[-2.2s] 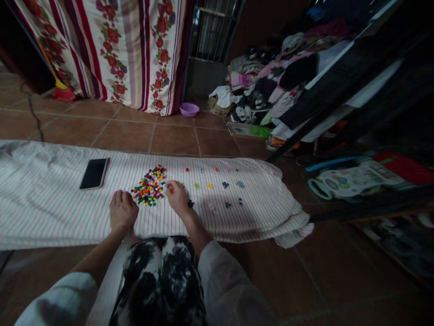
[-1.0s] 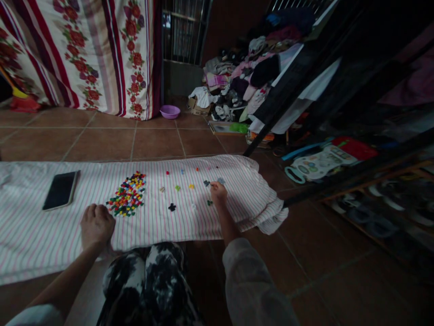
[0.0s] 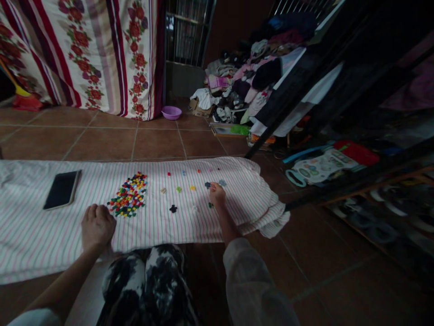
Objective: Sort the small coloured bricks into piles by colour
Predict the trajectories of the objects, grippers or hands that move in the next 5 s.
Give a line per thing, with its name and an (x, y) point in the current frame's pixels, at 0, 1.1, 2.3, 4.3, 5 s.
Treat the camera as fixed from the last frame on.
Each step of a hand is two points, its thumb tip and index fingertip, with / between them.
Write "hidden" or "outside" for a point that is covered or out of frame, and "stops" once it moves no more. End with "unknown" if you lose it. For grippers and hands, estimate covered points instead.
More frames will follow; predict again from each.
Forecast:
right hand: (213, 189)/(209, 184) (144, 192)/(142, 190) (141, 189)/(139, 190) (221, 174)/(218, 169) unknown

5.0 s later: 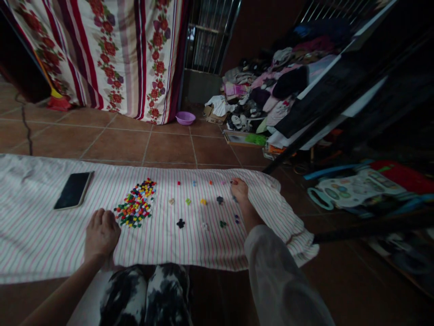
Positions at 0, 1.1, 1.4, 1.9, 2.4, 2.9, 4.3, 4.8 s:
light blue brick: hidden hidden hidden hidden hidden (143, 194) (204, 208) (216, 209)

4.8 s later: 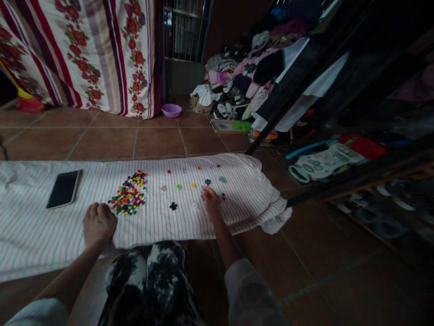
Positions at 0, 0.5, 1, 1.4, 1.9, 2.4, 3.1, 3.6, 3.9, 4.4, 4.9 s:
light blue brick: (203, 188) (211, 191) (193, 174) (185, 171) stops
orange brick: hidden hidden hidden hidden hidden hidden hidden hidden hidden (127, 197) (143, 186)
right hand: (204, 192)/(201, 189) (210, 193)/(209, 190) (194, 178)/(191, 175) (188, 173)/(183, 170) (186, 172)/(182, 170) (185, 175)/(179, 171) (145, 195)/(140, 197) (136, 196)/(133, 198) (136, 200)/(134, 201) (134, 199)/(133, 200) (148, 189)/(148, 189)

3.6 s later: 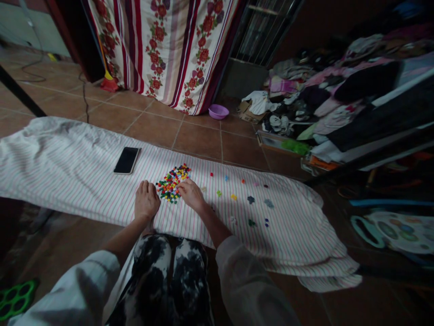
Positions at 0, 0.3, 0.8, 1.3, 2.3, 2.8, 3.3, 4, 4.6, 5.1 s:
orange brick: hidden hidden (176, 188) (191, 182) (245, 182) stops
right hand: (180, 188)/(176, 189) (178, 191)/(176, 191) (177, 190)/(176, 191) (192, 185)/(191, 185) (247, 184)/(244, 184) (245, 183)/(243, 181) (243, 182)/(240, 180) (242, 182)/(241, 180) (210, 182)/(206, 181) (175, 194)/(172, 193)

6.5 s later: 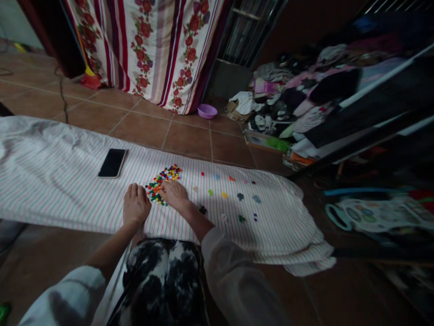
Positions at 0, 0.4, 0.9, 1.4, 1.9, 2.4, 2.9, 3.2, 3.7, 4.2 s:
dark brown brick: (160, 188) (173, 184) (220, 184) (256, 184) stops
right hand: (162, 190)/(162, 191) (175, 187)/(172, 184) unknown

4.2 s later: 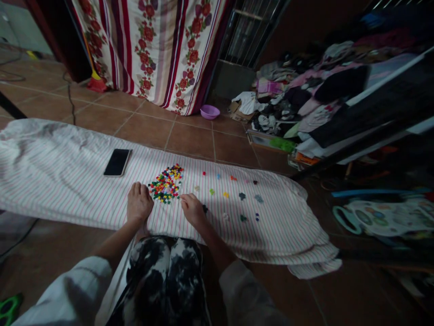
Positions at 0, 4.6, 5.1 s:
left hand: (146, 194)/(148, 192) (167, 220)/(150, 203) (167, 222)/(153, 209)
right hand: (183, 202)/(177, 201) (174, 197)/(174, 194) (178, 197)/(176, 194)

